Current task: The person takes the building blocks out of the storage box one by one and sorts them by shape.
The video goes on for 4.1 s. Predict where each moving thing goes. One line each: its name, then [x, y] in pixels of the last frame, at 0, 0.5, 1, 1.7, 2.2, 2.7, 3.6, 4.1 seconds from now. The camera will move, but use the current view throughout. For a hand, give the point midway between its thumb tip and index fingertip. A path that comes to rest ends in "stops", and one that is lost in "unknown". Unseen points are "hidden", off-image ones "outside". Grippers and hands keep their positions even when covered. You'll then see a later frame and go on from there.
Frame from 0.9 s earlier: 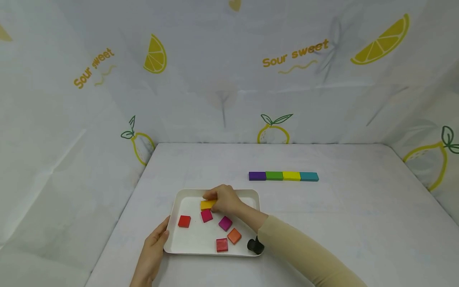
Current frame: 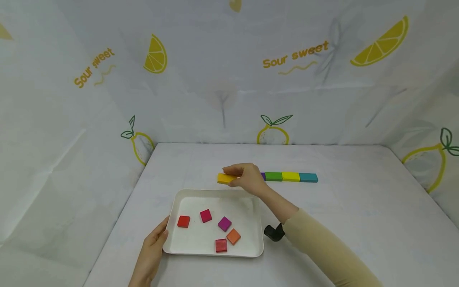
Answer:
orange-yellow rectangular block: [227, 179] [281, 168] [315, 168] [330, 178] stops
right hand: [232, 177] [288, 166] [322, 167] [336, 176] [333, 178] [330, 176] [329, 172] [292, 174]

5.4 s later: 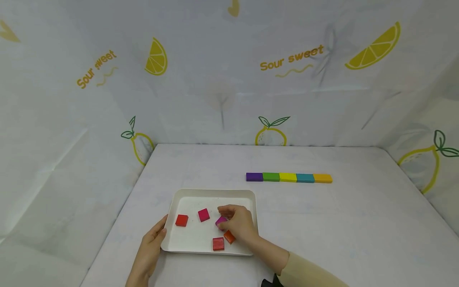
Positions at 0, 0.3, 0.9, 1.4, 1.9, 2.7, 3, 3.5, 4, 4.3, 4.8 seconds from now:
magenta square block: [222, 222] [222, 223] [223, 222] [249, 181] [256, 185] [252, 186] stops
right hand: [222, 219] [221, 222] [223, 220] [249, 180] [258, 182] [252, 185] [253, 186] [252, 187] [253, 176] [239, 192] [230, 224]

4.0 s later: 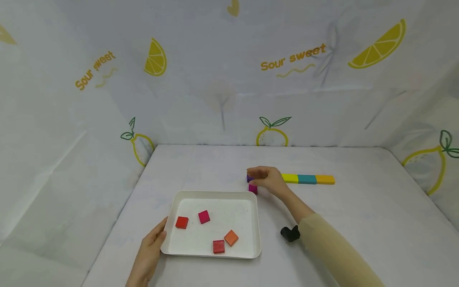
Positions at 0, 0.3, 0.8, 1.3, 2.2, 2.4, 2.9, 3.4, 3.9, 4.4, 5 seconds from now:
orange square block: [231, 238] [231, 238] [231, 238] [231, 238] [227, 230] [225, 226] [248, 183] [267, 187] [263, 190] stops
right hand: [254, 177] [240, 194] [231, 226] [231, 240] [229, 232] [227, 226] [251, 182] [270, 185] [266, 189] stops

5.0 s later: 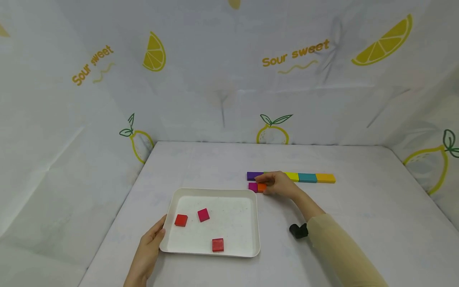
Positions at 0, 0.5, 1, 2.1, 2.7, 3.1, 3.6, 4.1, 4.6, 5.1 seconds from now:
glossy red square block: [217, 245] [217, 245] [217, 245] [217, 245] [217, 242] [217, 239] [250, 189] [274, 188] [272, 188] [270, 189]
right hand: [265, 187] [260, 179] [228, 214] [217, 246] [219, 245] [220, 240] [253, 190] [278, 186] [276, 187] [274, 186]

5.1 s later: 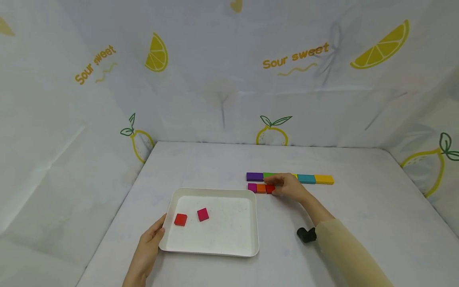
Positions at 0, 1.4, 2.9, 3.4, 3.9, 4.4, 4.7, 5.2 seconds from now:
deep pink square block: [203, 214] [203, 214] [203, 215] [208, 205] [247, 186] [278, 185] [282, 188] [279, 190]
right hand: [273, 187] [222, 208] [207, 215] [213, 203] [251, 186] [284, 183] [289, 186] [286, 189]

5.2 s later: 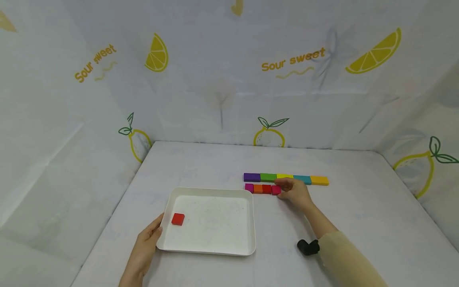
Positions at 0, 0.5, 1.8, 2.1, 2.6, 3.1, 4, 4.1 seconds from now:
right hand: [282, 189] [282, 188] [256, 187] [220, 199] [186, 212] [178, 219] [183, 219] [183, 219]

